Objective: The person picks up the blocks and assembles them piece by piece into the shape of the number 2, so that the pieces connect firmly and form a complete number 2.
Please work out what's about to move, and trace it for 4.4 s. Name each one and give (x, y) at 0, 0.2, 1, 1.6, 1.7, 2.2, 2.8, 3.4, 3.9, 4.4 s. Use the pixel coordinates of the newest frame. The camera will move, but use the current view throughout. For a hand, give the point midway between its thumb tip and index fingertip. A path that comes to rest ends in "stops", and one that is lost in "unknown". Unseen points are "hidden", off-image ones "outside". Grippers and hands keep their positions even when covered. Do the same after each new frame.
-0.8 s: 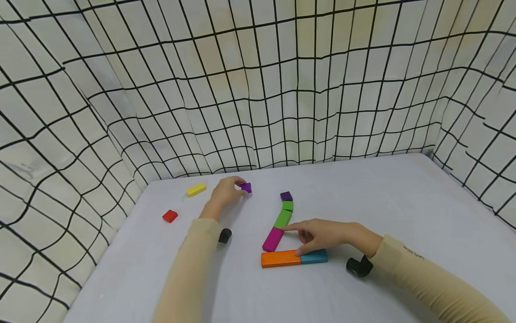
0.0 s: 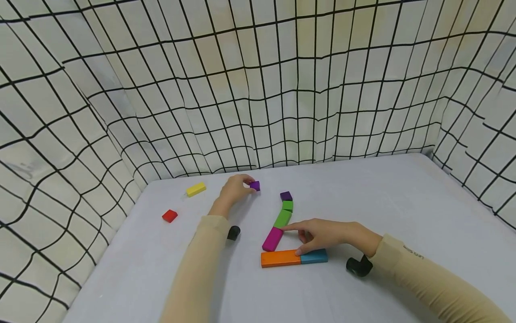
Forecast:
small bright purple block: (255, 186) (257, 185) (263, 184) (269, 184) (270, 184) (272, 186) (274, 187) stops
left hand: (245, 186) (247, 185) (253, 184) (259, 185) (260, 185) (263, 187) unknown

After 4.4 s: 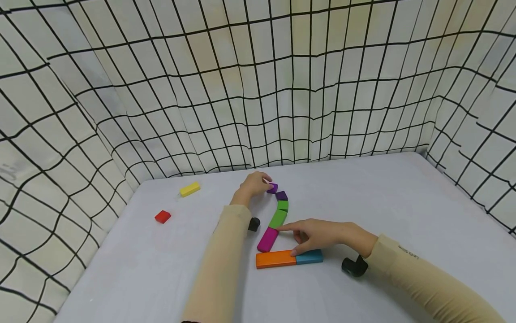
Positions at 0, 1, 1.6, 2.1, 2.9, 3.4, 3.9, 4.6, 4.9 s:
left hand: (262, 183) (265, 187) (266, 186) (266, 186) (255, 179) (241, 180) (220, 179) (191, 183) (184, 185)

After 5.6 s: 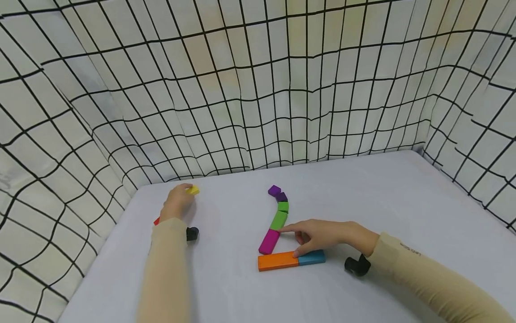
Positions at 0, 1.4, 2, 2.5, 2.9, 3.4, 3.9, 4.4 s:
yellow rectangular block: (193, 190) (201, 185) (215, 185) (224, 185) (233, 185) (241, 186) (248, 188) (253, 189)
left hand: (181, 191) (190, 183) (204, 184) (212, 184) (221, 184) (229, 185) (237, 186) (242, 188)

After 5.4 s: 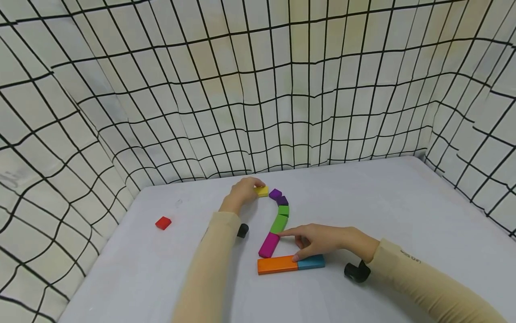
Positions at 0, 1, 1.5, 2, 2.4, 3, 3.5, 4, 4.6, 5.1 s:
small red block: (164, 223) (164, 223) (164, 223) (164, 223) (164, 223) (164, 223) (164, 223) (164, 223) (165, 220) (171, 214)
left hand: (250, 190) (251, 190) (249, 186) (236, 181) (219, 181) (185, 194) (164, 207) (155, 220) (157, 220) (164, 213)

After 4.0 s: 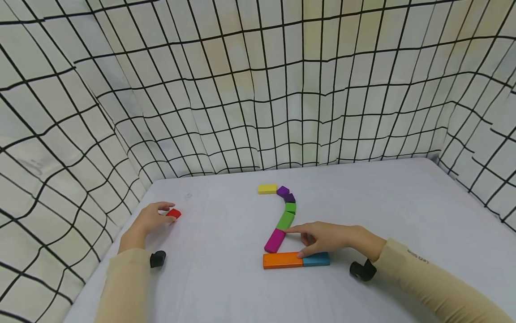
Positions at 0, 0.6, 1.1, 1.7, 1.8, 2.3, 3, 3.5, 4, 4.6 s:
small red block: (173, 214) (175, 213) (182, 207) (196, 199) (198, 198) (209, 194) (225, 191) (235, 190) (245, 190) (251, 189)
left hand: (166, 212) (167, 212) (175, 206) (188, 198) (191, 196) (202, 192) (218, 190) (227, 189) (238, 189) (243, 189)

